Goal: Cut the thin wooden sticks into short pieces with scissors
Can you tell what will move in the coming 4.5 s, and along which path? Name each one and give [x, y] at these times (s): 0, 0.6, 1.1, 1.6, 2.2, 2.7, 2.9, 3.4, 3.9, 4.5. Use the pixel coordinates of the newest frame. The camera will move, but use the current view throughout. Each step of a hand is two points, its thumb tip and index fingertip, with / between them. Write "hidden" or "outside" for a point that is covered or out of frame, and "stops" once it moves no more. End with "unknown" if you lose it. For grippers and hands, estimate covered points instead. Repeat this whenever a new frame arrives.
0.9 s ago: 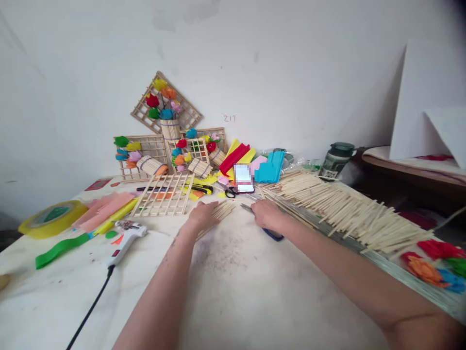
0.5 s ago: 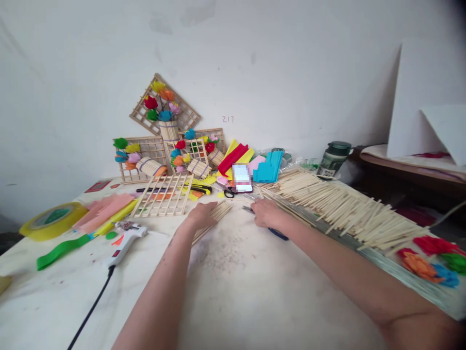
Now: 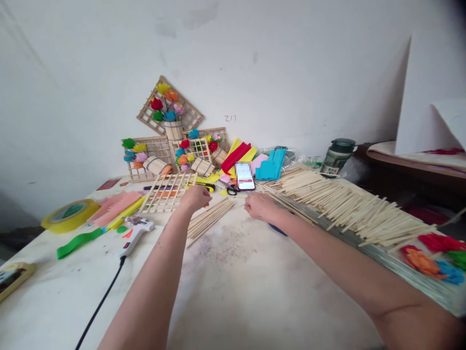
small bunch of short wooden stick pieces: hidden hidden hidden hidden [234, 204] [232, 211] [232, 212] [234, 212] [234, 214] [236, 208]
left hand: [210, 200]/[209, 201] [212, 212]/[209, 209] [222, 213]/[218, 210] [224, 213]/[221, 214] [232, 203]/[229, 201] [235, 210]/[229, 218] [234, 209]/[229, 218] [236, 210]/[230, 218] [235, 211]/[229, 219] [201, 204]/[200, 206]
right hand: [247, 206]/[248, 207] [240, 208]/[236, 205] [267, 195]/[270, 197] unknown

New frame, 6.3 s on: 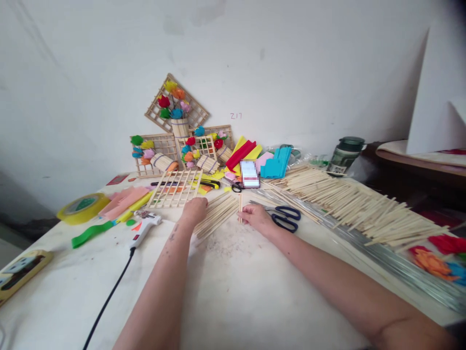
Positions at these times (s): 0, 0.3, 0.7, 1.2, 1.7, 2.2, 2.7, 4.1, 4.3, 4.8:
small bunch of short wooden stick pieces: [241, 206] [241, 205] [243, 206] [240, 210] [240, 209] [240, 209] [240, 208] [236, 200] [245, 190] [243, 198]
left hand: [200, 210]/[206, 208] [203, 198]/[205, 199] [239, 204]/[234, 207] [243, 210]/[238, 210] [245, 209]/[242, 211] [244, 209]/[244, 212] [244, 205]/[238, 217] [236, 193]/[236, 195] [212, 184]/[211, 186] [200, 203]/[200, 203]
right hand: [239, 214]/[241, 219] [238, 213]/[241, 219] [240, 213]/[242, 218] [240, 217]/[241, 220] [239, 217]/[240, 220] [239, 217]/[238, 219] [238, 217]/[237, 218] [243, 206]/[245, 215] [250, 199]/[249, 206] [249, 203]/[250, 212]

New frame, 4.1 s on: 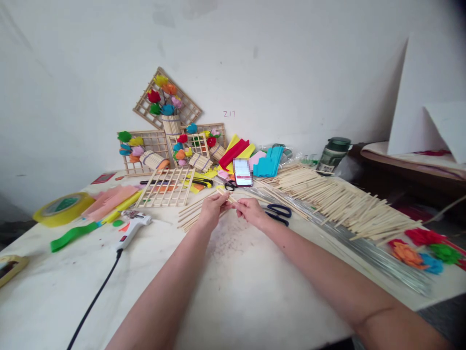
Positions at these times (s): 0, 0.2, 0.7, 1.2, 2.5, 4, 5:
small bunch of short wooden stick pieces: [229, 198] [238, 189] [236, 196] [256, 179] [267, 172] hidden hidden
left hand: [229, 191]/[229, 194] [205, 183]/[203, 184] [192, 202]/[192, 202] [206, 198]/[204, 199] [231, 209]/[233, 204] [194, 202]/[190, 196] [186, 209]/[186, 208]
right hand: [235, 204]/[237, 213] [242, 197]/[242, 204] [241, 201]/[243, 210] [259, 185]/[259, 194] [271, 178]/[271, 182] [212, 195]/[214, 196] [210, 196]/[211, 195]

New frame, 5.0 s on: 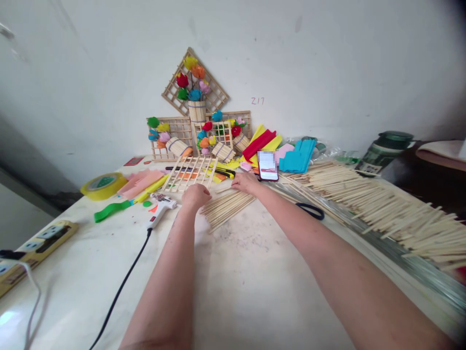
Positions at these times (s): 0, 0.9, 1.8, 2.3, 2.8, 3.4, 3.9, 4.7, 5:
long thin wooden stick: hidden hidden hidden hidden hidden [223, 191] [223, 191] [224, 187] [227, 181]
left hand: [209, 197]/[208, 196] [209, 202]/[211, 201] [209, 201]/[212, 201] [208, 201]/[213, 201] [208, 201]/[213, 200] [208, 204]/[213, 202] [208, 202]/[213, 200] [217, 198]/[215, 197] [225, 192]/[222, 199]
right hand: [232, 187]/[233, 186] [234, 185]/[234, 185] [237, 186]/[231, 183] [235, 185]/[231, 184] [240, 185]/[235, 185] [245, 186]/[240, 186] [243, 186]/[240, 187] [239, 182]/[238, 182] [240, 167]/[239, 161]

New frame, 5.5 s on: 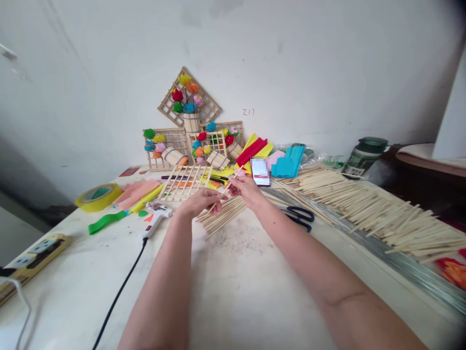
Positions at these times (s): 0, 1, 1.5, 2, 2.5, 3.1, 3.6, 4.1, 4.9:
long thin wooden stick: [226, 189] [232, 183] [232, 183] [222, 179] [209, 175] [204, 172] [204, 174] [203, 173] [239, 199]
left hand: [224, 196]/[226, 202] [230, 194]/[230, 198] [234, 195]/[231, 198] [229, 189]/[225, 191] [217, 180]/[216, 185] [214, 177]/[210, 182] [212, 179]/[207, 183] [211, 179]/[207, 183] [247, 211]/[243, 212]
right hand: [229, 178]/[229, 183] [234, 174]/[231, 180] [232, 175]/[232, 183] [228, 185]/[231, 194] [233, 191]/[231, 191] [234, 193]/[230, 194] [224, 193]/[224, 196] [221, 193]/[222, 195] [241, 220]/[240, 221]

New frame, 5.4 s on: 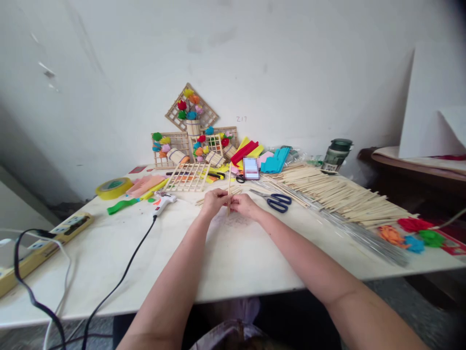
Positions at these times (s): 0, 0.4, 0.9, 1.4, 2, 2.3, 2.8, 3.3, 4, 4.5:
right hand: [228, 207]/[225, 206] [228, 210]/[226, 210] [225, 208]/[229, 212] [225, 209]/[226, 211] [225, 209]/[225, 211] [225, 209]/[226, 210] [225, 209]/[227, 213] [224, 209]/[228, 213] [234, 211]/[236, 215] [248, 222]/[245, 223]

